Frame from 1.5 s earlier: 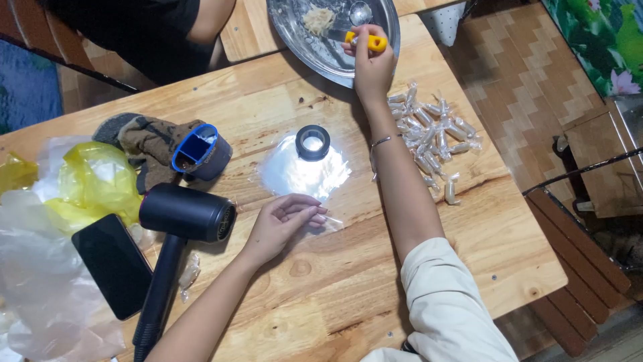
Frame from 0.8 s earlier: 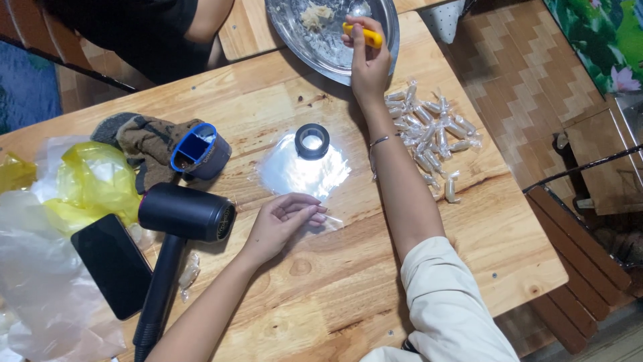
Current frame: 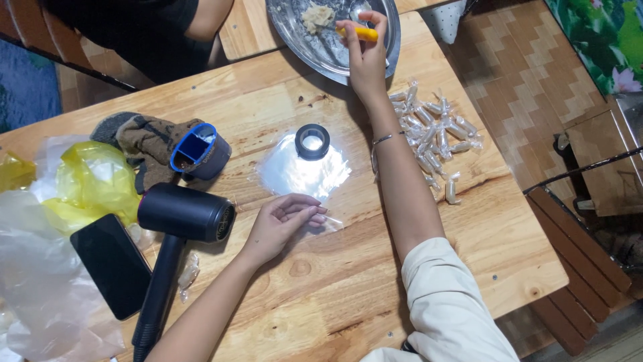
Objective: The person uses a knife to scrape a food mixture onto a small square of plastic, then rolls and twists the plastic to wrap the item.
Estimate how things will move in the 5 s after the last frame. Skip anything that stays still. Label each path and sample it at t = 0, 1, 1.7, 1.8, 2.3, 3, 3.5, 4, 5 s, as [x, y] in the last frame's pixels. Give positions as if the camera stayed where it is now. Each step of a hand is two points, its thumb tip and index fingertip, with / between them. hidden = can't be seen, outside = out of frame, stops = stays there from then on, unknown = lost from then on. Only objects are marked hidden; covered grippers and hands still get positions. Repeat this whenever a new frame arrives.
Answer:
yellow-handled knife: [346, 30] [363, 33] [373, 32] [372, 32] [360, 34] [359, 30] [354, 36] [352, 39] [358, 37]
right hand: [349, 28]/[357, 16] [380, 19]/[375, 23] [399, 22]/[395, 23] [396, 20]/[391, 20] [369, 25]/[366, 20] [372, 25]/[374, 16] [370, 27]/[373, 26] [358, 27]/[364, 26] [365, 22]/[361, 31]

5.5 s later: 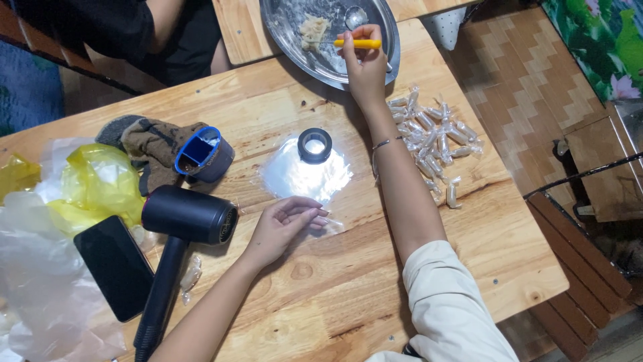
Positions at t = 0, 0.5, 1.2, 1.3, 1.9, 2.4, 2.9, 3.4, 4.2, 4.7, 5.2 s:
yellow-handled knife: [344, 43] [346, 42] [363, 41] [361, 45] [349, 53] [348, 51] [346, 51] [352, 38] [348, 7] [456, 192] [376, 240]
small clear plastic square: [323, 224] [325, 223] [323, 224] [323, 224] [324, 224] [324, 223] [323, 223] [324, 224] [298, 201] [260, 241] [223, 311]
small portion of beige food mixture: hidden hidden hidden hidden hidden hidden hidden hidden [257, 21] [264, 236] [221, 312]
left hand: [315, 212]/[320, 208] [315, 211]/[320, 207] [316, 212]/[321, 208] [317, 212]/[322, 208] [317, 212]/[322, 208] [317, 211]/[322, 207] [316, 212]/[321, 208] [316, 212]/[321, 208] [286, 189]/[306, 182] [236, 250]/[257, 200] [212, 338]/[242, 263]
right hand: [345, 37]/[351, 36] [346, 34]/[352, 36] [380, 27]/[375, 35] [376, 26]/[371, 41] [345, 31]/[357, 57] [342, 35]/[347, 51] [340, 38]/[337, 46] [351, 35]/[350, 28] outside [620, 186]/[567, 113] [448, 211]/[424, 174]

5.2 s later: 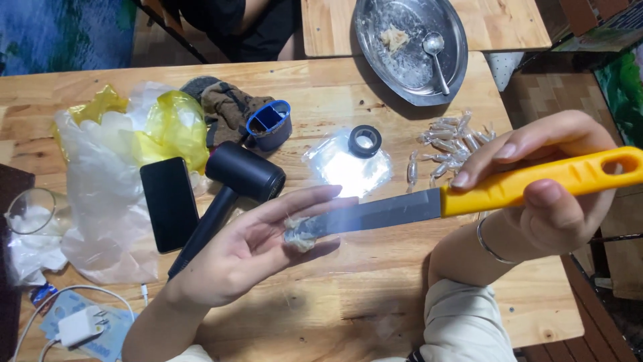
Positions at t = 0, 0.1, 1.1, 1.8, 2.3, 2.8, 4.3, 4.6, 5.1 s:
yellow-handled knife: [452, 201] [448, 202] [445, 173] [466, 170] [501, 177] [474, 34] [426, 56] [424, 58] [421, 61]
small clear plastic square: [313, 226] [312, 229] [321, 222] [325, 222] [332, 222] [350, 207] [354, 201] stops
small portion of beige food mixture: [299, 234] [297, 240] [307, 219] [307, 220] [311, 214] [350, 198] [353, 193] stops
left hand: [303, 244]/[334, 194] [301, 250]/[331, 197] [294, 246]/[328, 193] [294, 237]/[326, 193] [299, 230]/[329, 187] [353, 208]/[360, 185] [342, 207]/[364, 181] [346, 202]/[364, 181] [341, 207]/[363, 181]
right hand: [532, 178]/[510, 151] [523, 181]/[501, 154] [497, 144]/[489, 131] [523, 138]/[522, 122] [594, 152]/[589, 131] [483, 23]/[481, 25] [446, 52]/[436, 52] [431, 55]/[424, 55] [421, 61]/[419, 60]

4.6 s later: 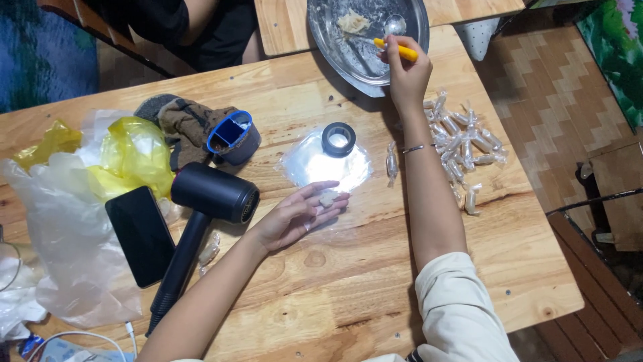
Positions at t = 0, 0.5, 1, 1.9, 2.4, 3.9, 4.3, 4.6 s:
right hand: [390, 39]/[384, 40] [381, 47]/[379, 45] [406, 37]/[401, 45] [396, 41]/[395, 43] [392, 42]/[392, 47] [400, 38]/[396, 45] [412, 36]/[406, 44] [421, 33]/[414, 42]

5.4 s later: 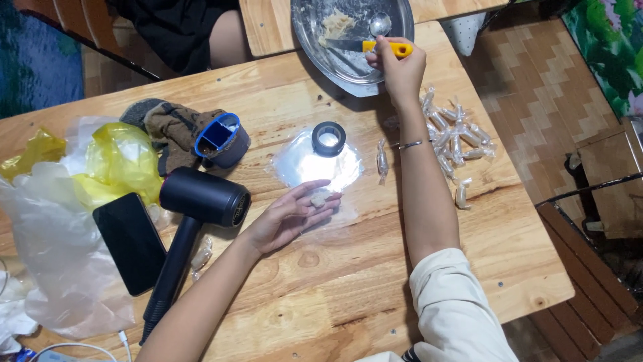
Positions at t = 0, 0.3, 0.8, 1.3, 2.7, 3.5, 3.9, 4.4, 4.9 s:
yellow-handled knife: [368, 46] [371, 49] [384, 29] [378, 97] [399, 164] [381, 52] [349, 80] [311, 87] [311, 87]
small clear plastic square: [323, 206] [324, 206] [323, 203] [265, 189] [243, 217] [282, 262] [279, 266] [274, 270] [282, 288]
small portion of beige food mixture: [320, 198] [320, 197] [319, 194] [259, 188] [233, 215] [257, 260] [268, 266] [272, 276] [287, 288]
left hand: [312, 213]/[329, 184] [311, 213]/[329, 185] [307, 213]/[327, 182] [253, 219]/[266, 145] [205, 228]/[246, 188] [234, 301]/[262, 236] [267, 299]/[283, 223] [272, 312]/[289, 238] [260, 329]/[292, 255]
right hand: [379, 37]/[377, 41] [387, 38]/[387, 44] [406, 28]/[401, 29] [415, 21]/[399, 57] [459, 186]/[446, 165] [386, 60]/[378, 52] [352, 115]/[340, 84] [285, 254]/[274, 228] [307, 253]/[300, 247]

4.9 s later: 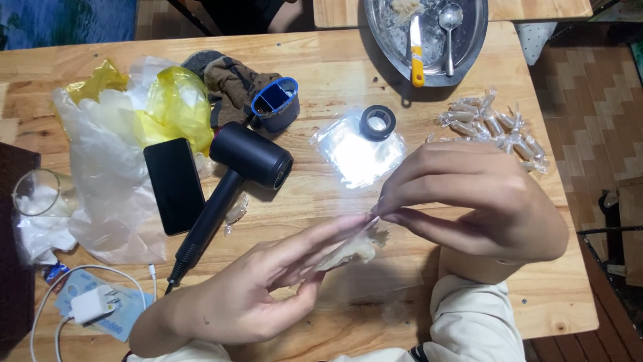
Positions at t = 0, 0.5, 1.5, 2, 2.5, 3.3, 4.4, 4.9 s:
yellow-handled knife: [416, 53] [416, 53] hidden hidden [555, 261] [541, 268] [521, 269] [535, 28]
small clear plastic square: [352, 246] [371, 225] [366, 246] [360, 231] [357, 229] [359, 228] [370, 234] [367, 226]
small portion of beige food mixture: [352, 249] [357, 227] [351, 244] [352, 236] [349, 236] [349, 237] [363, 237] [345, 208]
left hand: [317, 282]/[363, 218] [333, 267]/[365, 207] [330, 287]/[363, 215] [335, 280]/[363, 209] [334, 284]/[359, 210] [336, 287]/[362, 210] [336, 287]/[368, 215] [335, 257]/[352, 185]
right hand: [388, 216]/[381, 210] [399, 93]/[405, 67] [566, 6]/[549, 26] unknown

